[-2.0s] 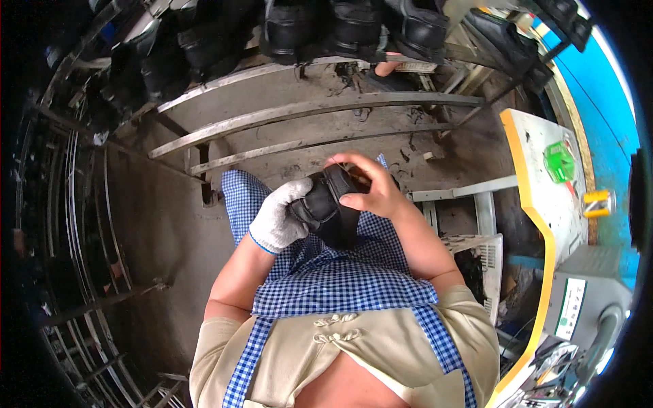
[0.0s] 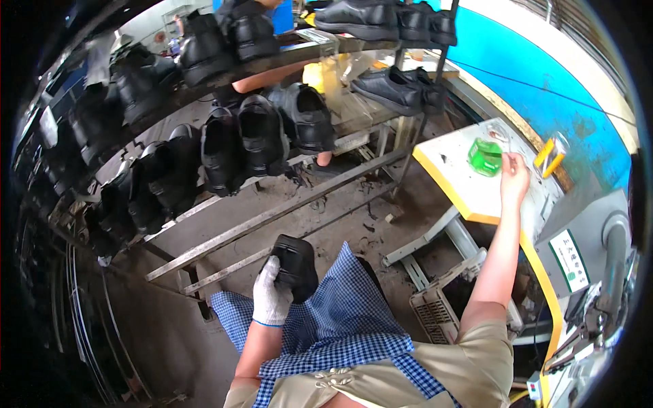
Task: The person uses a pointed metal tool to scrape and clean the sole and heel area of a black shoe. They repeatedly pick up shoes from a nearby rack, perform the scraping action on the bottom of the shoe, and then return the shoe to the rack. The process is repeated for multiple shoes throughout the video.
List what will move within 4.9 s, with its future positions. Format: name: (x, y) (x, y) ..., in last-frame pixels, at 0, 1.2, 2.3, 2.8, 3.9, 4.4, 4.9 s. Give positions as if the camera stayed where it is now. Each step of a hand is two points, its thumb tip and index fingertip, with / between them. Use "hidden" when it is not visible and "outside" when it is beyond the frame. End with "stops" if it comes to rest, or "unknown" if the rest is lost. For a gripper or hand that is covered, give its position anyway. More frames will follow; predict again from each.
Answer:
black leather shoe: (294, 267) (267, 265) (272, 275) (258, 277) (264, 276) (269, 279) (263, 275)
pointed metal tool with yellow handle: (509, 153) (358, 218) hidden (280, 271) stops
left hand: (273, 260)/(285, 252) (257, 266)/(264, 252) (251, 274)/(266, 261) (247, 283)/(258, 269) (256, 283)/(264, 269) stops
right hand: (504, 155)/(506, 154) (333, 234)/(332, 234) (462, 168)/(462, 158) (308, 276)/(286, 270) (312, 276)/(292, 269) stops

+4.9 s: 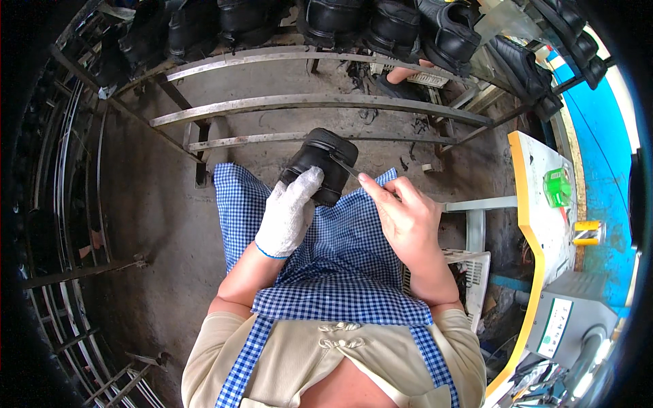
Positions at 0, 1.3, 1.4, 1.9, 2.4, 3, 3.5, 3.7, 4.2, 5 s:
black leather shoe: (321, 165) (302, 159) (295, 158) (287, 155) (283, 154) (285, 157) (307, 157) (316, 164) (335, 173) (364, 146)
pointed metal tool with yellow handle: (353, 172) (339, 170) (337, 167) (335, 158) (335, 154) (328, 150) (376, 166) (351, 160) (403, 130) hidden
left hand: (316, 172)/(326, 158) (307, 168)/(315, 158) (309, 170)/(312, 157) (322, 166)/(318, 147) (322, 164)/(314, 145) (318, 162)/(316, 148) (322, 170)/(323, 153) (327, 178)/(330, 167) (319, 178)/(336, 161) (265, 167)/(296, 161)
right hand: (378, 201)/(362, 177) (356, 198)/(348, 174) (356, 198)/(347, 173) (349, 196)/(345, 168) (348, 193)/(345, 165) (338, 188)/(335, 160) (353, 163)/(359, 133) (359, 167)/(352, 145) (390, 139)/(392, 155) (449, 138)/(424, 135)

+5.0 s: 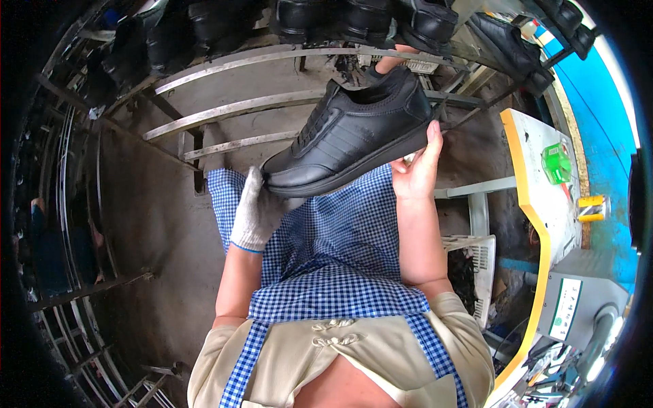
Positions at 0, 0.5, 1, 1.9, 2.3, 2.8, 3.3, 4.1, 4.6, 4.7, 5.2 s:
black leather shoe: (349, 138) (343, 141) (314, 181) (291, 174) (289, 173) (298, 177) (297, 178) (299, 180) (301, 180) (300, 180) (294, 176)
pointed metal tool with yellow handle: hidden hidden hidden (336, 167) (338, 165) (343, 166) (346, 166) (331, 169) (353, 174) (353, 174) (340, 168)
left hand: (252, 168)/(285, 159) (265, 169)/(282, 163) (325, 211)/(322, 176) (300, 193)/(301, 176) (300, 194)/(301, 178) (305, 202)/(308, 184) (302, 199)/(305, 184) (310, 207)/(313, 190) (306, 205)/(309, 188) (305, 206)/(307, 188) (295, 196)/(299, 181)
right hand: (435, 120)/(409, 120) (406, 123)/(395, 124) (313, 145)/(318, 125) (367, 180)/(334, 167) (369, 179)/(337, 166) (372, 178)/(342, 168) (377, 178)/(347, 169) (355, 182)/(340, 163) (385, 186)/(357, 176) (384, 185)/(359, 175) (364, 181)/(341, 169)

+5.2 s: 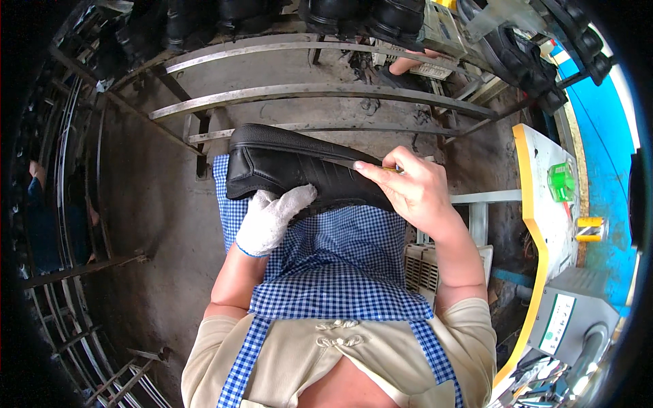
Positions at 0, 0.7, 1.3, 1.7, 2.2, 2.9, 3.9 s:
black leather shoe: (308, 168) (310, 173) (305, 168) (309, 174) (316, 166) (336, 167) (315, 237)
pointed metal tool with yellow handle: (357, 165) (360, 171) (352, 168) (355, 170) (427, 177) (388, 141) (347, 222)
left hand: (309, 190)/(312, 175) (309, 197)/(310, 178) (308, 192)/(311, 175) (313, 194)/(316, 180) (282, 171)/(289, 158) (284, 197)/(273, 178) (345, 229)/(352, 189)
right hand: (379, 181)/(359, 166) (385, 187)/(362, 172) (374, 185)/(356, 168) (380, 184)/(361, 169) (394, 181)/(408, 145) (348, 165)/(371, 135) (378, 217)/(381, 206)

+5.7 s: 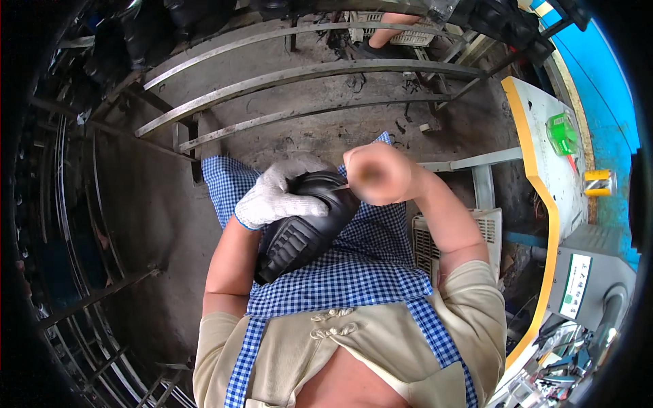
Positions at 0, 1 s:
black leather shoe: (308, 224) (458, 24)
left hand: (325, 213)/(328, 174) (384, 189)/(373, 105)
right hand: (360, 192)/(363, 184) (467, 112)/(500, 78)

